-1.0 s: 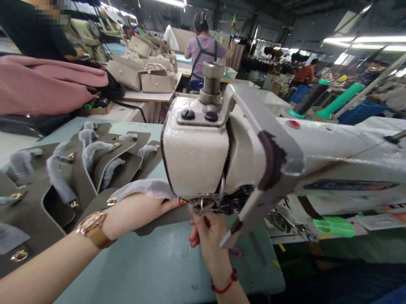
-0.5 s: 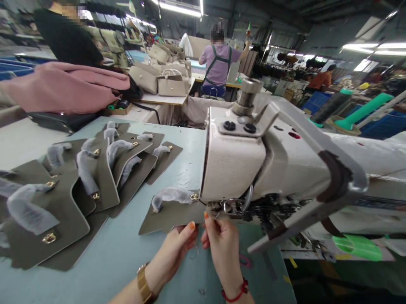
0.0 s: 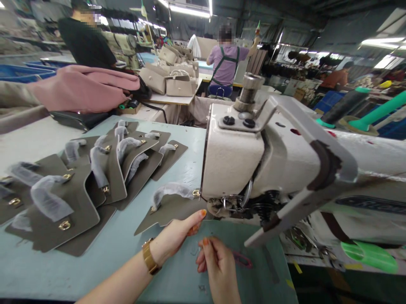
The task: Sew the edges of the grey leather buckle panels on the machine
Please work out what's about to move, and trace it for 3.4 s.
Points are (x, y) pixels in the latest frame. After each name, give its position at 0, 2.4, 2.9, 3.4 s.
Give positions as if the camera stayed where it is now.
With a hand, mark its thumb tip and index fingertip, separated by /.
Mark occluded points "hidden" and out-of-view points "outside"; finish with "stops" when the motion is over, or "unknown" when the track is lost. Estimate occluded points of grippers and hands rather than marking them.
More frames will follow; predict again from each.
grey leather panel with wrapped handle and gold buckles: hidden (176, 241) (207, 258) (202, 256)
right hand: (206, 238)/(198, 251) (198, 215)/(197, 236) (212, 219)/(213, 236) (212, 257)/(207, 268)

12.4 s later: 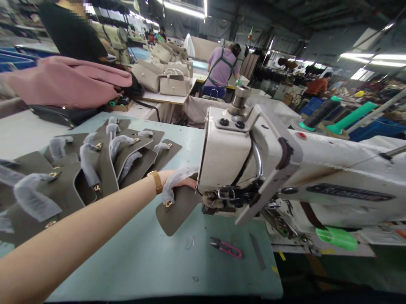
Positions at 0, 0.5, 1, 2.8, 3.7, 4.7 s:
grey leather panel with wrapped handle and gold buckles: hidden (189, 217) (191, 214) (190, 208) (197, 216) (198, 215)

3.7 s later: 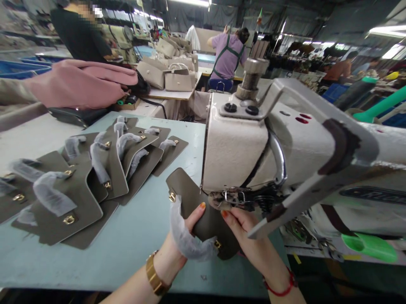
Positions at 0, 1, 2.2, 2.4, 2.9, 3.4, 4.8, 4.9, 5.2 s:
grey leather panel with wrapped handle and gold buckles: (203, 216) (205, 215) (196, 200) (194, 199) (196, 201) (195, 202) (186, 194) stops
right hand: (224, 211)/(219, 221) (222, 209)/(217, 215) (207, 214)/(204, 228) (208, 220)/(204, 241) (212, 233)/(203, 247) (212, 225)/(208, 246) (210, 229)/(203, 243) (207, 243)/(200, 257) (203, 253)/(197, 269)

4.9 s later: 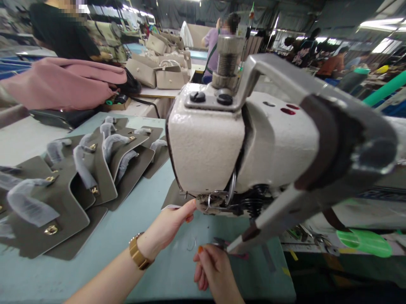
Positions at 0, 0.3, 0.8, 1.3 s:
grey leather panel with wrapped handle and gold buckles: (176, 194) (175, 194) (176, 193) (173, 210)
left hand: (195, 205)/(189, 218) (196, 203)/(189, 217) (195, 202)/(195, 218) (204, 230)/(200, 215)
right hand: (201, 245)/(194, 261) (197, 256)/(192, 274) (198, 259)/(193, 276) (204, 251)/(200, 272)

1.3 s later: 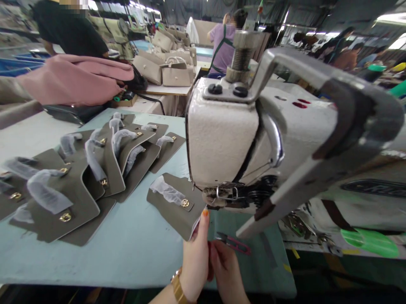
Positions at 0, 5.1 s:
right hand: (209, 244)/(204, 264) (195, 254)/(189, 274)

